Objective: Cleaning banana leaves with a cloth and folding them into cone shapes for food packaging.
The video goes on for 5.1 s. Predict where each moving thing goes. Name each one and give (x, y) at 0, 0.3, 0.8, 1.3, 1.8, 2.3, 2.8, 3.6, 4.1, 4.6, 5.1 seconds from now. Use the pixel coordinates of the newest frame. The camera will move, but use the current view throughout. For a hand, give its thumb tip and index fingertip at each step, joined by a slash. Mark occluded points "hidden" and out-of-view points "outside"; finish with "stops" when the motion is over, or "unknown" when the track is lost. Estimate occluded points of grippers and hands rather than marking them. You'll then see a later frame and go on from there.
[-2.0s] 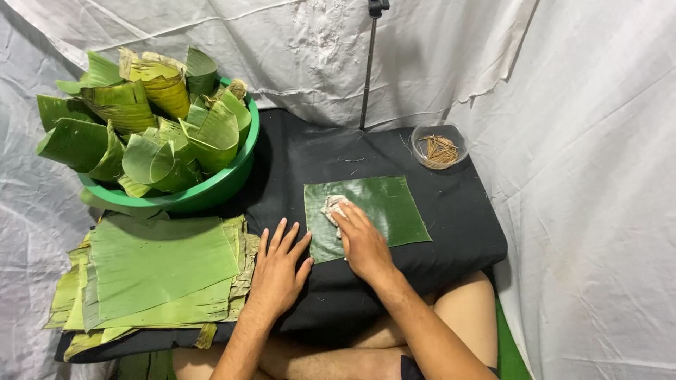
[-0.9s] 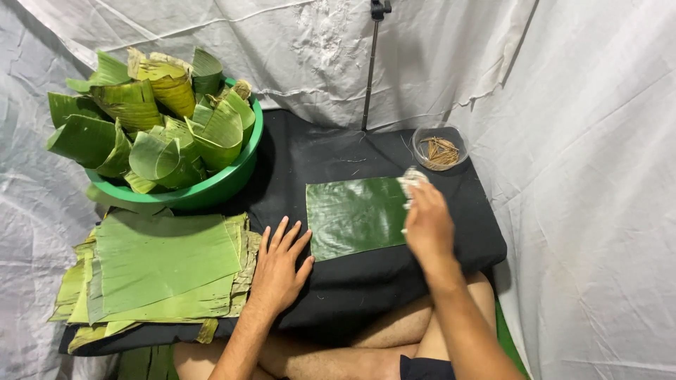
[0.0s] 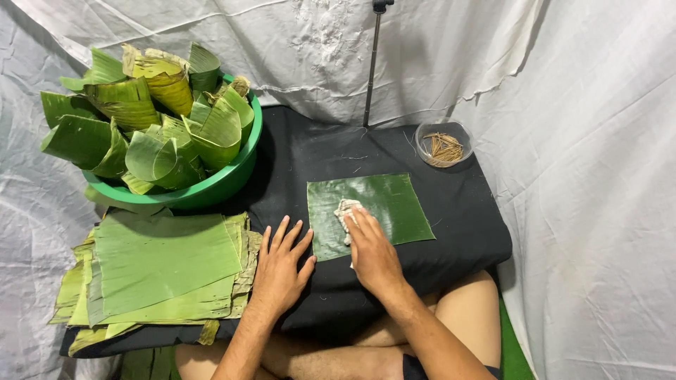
green banana leaf piece: (372, 209) (372, 209) (372, 209) (372, 209) (372, 209) (372, 209) (372, 209) (369, 215) (367, 214) (361, 180) (358, 195)
white checkered cloth: (348, 213) (377, 208) (426, 203) (317, 239) (346, 240) (403, 232) (459, 221) (487, 227) stops
left hand: (313, 259)/(309, 233) (313, 259)/(308, 233) (313, 259)/(308, 233) (310, 260)/(308, 238) (312, 259)/(308, 232) (312, 258)/(309, 232) (312, 260)/(308, 232) (305, 193)/(310, 179) (313, 192)/(314, 184) (294, 159)/(298, 153) (292, 226)/(299, 222)
right hand: (353, 241)/(347, 216) (380, 235)/(377, 210) (430, 224)/(425, 203) (340, 259)/(316, 240) (363, 263)/(347, 241) (415, 253)/(402, 230) (464, 234)/(455, 211) (417, 187)/(414, 179) (404, 182)/(401, 179) (410, 142)/(407, 140) (417, 212)/(411, 207)

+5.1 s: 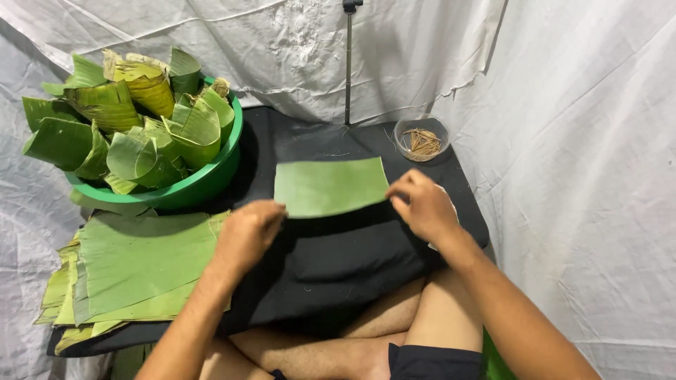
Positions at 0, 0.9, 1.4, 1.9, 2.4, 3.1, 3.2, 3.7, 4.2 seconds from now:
green banana leaf piece: (332, 187) (350, 220) (345, 225) (351, 210) (347, 228) (354, 235) (356, 235) (355, 228) (351, 220)
left hand: (276, 222)/(282, 218) (332, 205)/(329, 199) (348, 202)/(345, 187) (334, 186)/(328, 182) (320, 213)/(324, 196) (326, 223)/(335, 202) (337, 225)/(336, 202) (322, 216)/(333, 201) (324, 212)/(326, 198)
right hand: (397, 203)/(390, 198) (412, 217)/(406, 209) (396, 214)/(398, 196) (394, 187)/(392, 171) (376, 185)/(380, 170) (360, 211)/(359, 193) (357, 211)/(358, 197) (359, 209)/(356, 201) (377, 189)/(375, 172)

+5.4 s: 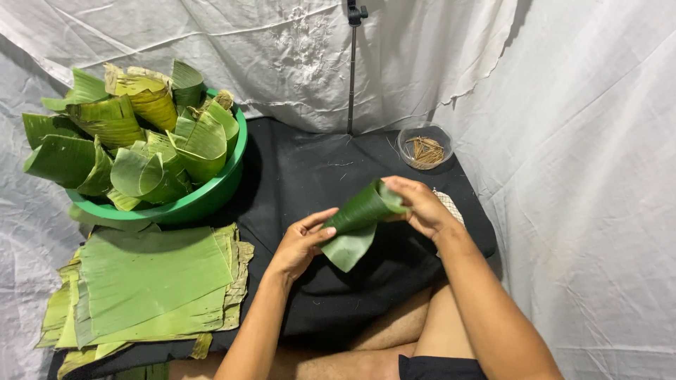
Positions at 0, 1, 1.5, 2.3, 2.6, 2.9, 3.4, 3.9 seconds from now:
green banana leaf piece: (359, 217) (361, 196) (353, 197) (362, 230) (373, 210) (381, 183) (390, 169) (391, 167)
left hand: (336, 233)/(335, 211) (364, 252)/(357, 228) (338, 225)/(341, 199) (370, 239)/(375, 227) (387, 224)/(388, 210) (396, 193)/(397, 181) (400, 179)/(400, 170) (404, 177)/(404, 168)
right hand: (388, 183)/(380, 178) (364, 223)/(370, 204) (369, 219)/(366, 202) (377, 252)/(371, 235) (388, 233)/(383, 215) (414, 190)/(411, 177) (414, 144)/(413, 143) (416, 150)/(413, 149)

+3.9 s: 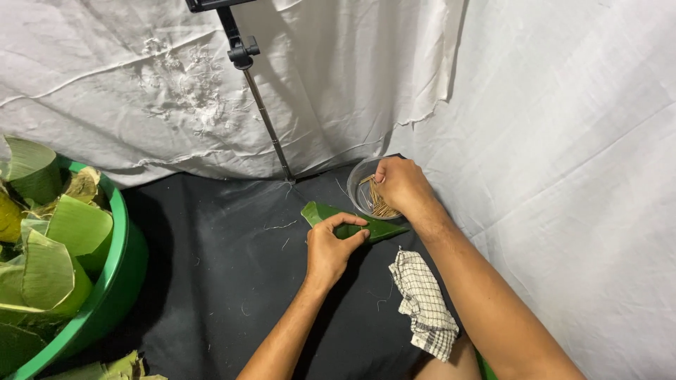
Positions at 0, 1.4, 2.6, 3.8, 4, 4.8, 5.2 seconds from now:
green banana leaf piece: (349, 226) (314, 269) (283, 318) (278, 320) (279, 319) (283, 316) (289, 313)
wooden toothpick: (367, 179) (365, 232) (316, 318) hidden hidden (306, 313) (307, 310)
left hand: (366, 237)/(365, 225) (333, 279)/(330, 265) (303, 323)/(300, 309) (303, 323)/(301, 306) (303, 324)/(302, 307) (292, 330)/(295, 308) (288, 331)/(285, 300)
right hand: (381, 188)/(379, 186) (371, 234)/(370, 217) (323, 321)/(324, 323) (320, 324)/(316, 324) (319, 322)/(315, 321) (327, 311)/(321, 289) (336, 304)/(333, 287)

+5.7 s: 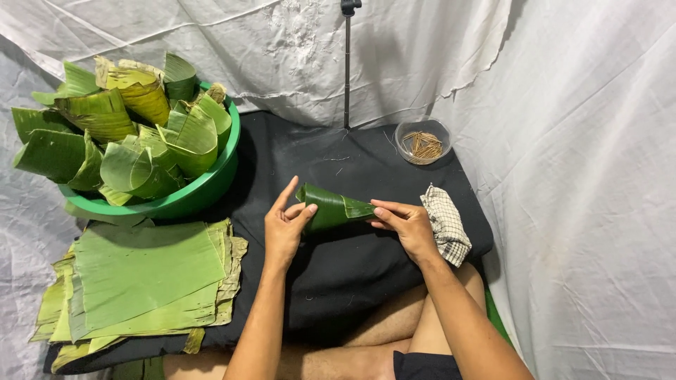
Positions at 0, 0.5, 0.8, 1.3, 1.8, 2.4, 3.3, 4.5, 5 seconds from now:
green banana leaf piece: (333, 209) (331, 193) (329, 193) (329, 190) (328, 187) (332, 186) (329, 183) (332, 184) (329, 178)
wooden toothpick: (354, 208) (346, 205) (341, 204) (333, 201) (332, 200) hidden hidden hidden hidden
left hand: (313, 210)/(294, 181) (330, 218)/(312, 194) (323, 206)/(313, 191) (330, 212)/(322, 194) (329, 212)/(321, 193) (334, 214)/(320, 196) (331, 211)/(318, 198) (333, 209)/(324, 192) (330, 205)/(322, 190)
right hand: (376, 212)/(375, 201) (374, 209)/(374, 199) (351, 222)/(351, 213) (346, 208)/(349, 199) (340, 212)/(347, 201) (341, 210)/(346, 197) (342, 211)/(348, 204) (343, 209)/(345, 200) (344, 205)/(345, 193)

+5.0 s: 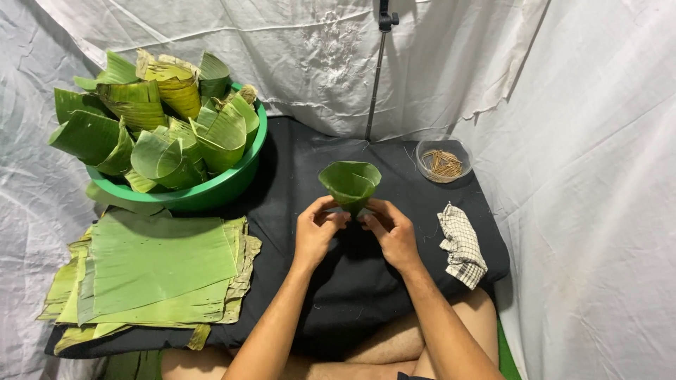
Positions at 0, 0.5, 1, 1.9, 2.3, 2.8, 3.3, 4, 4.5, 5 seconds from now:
green banana leaf piece: (351, 188) (353, 212) (352, 202) (349, 184) (348, 183) (347, 190) (346, 187) (352, 188) (361, 194) (358, 191)
left hand: (349, 214)/(342, 199) (349, 219)/(340, 195) (350, 217)/(340, 197) (350, 215)/(341, 200) (349, 213)/(341, 202) (345, 209)/(340, 209) (351, 213)/(342, 204) (355, 223)/(342, 204) (357, 222)/(349, 212) (354, 220)/(346, 202)

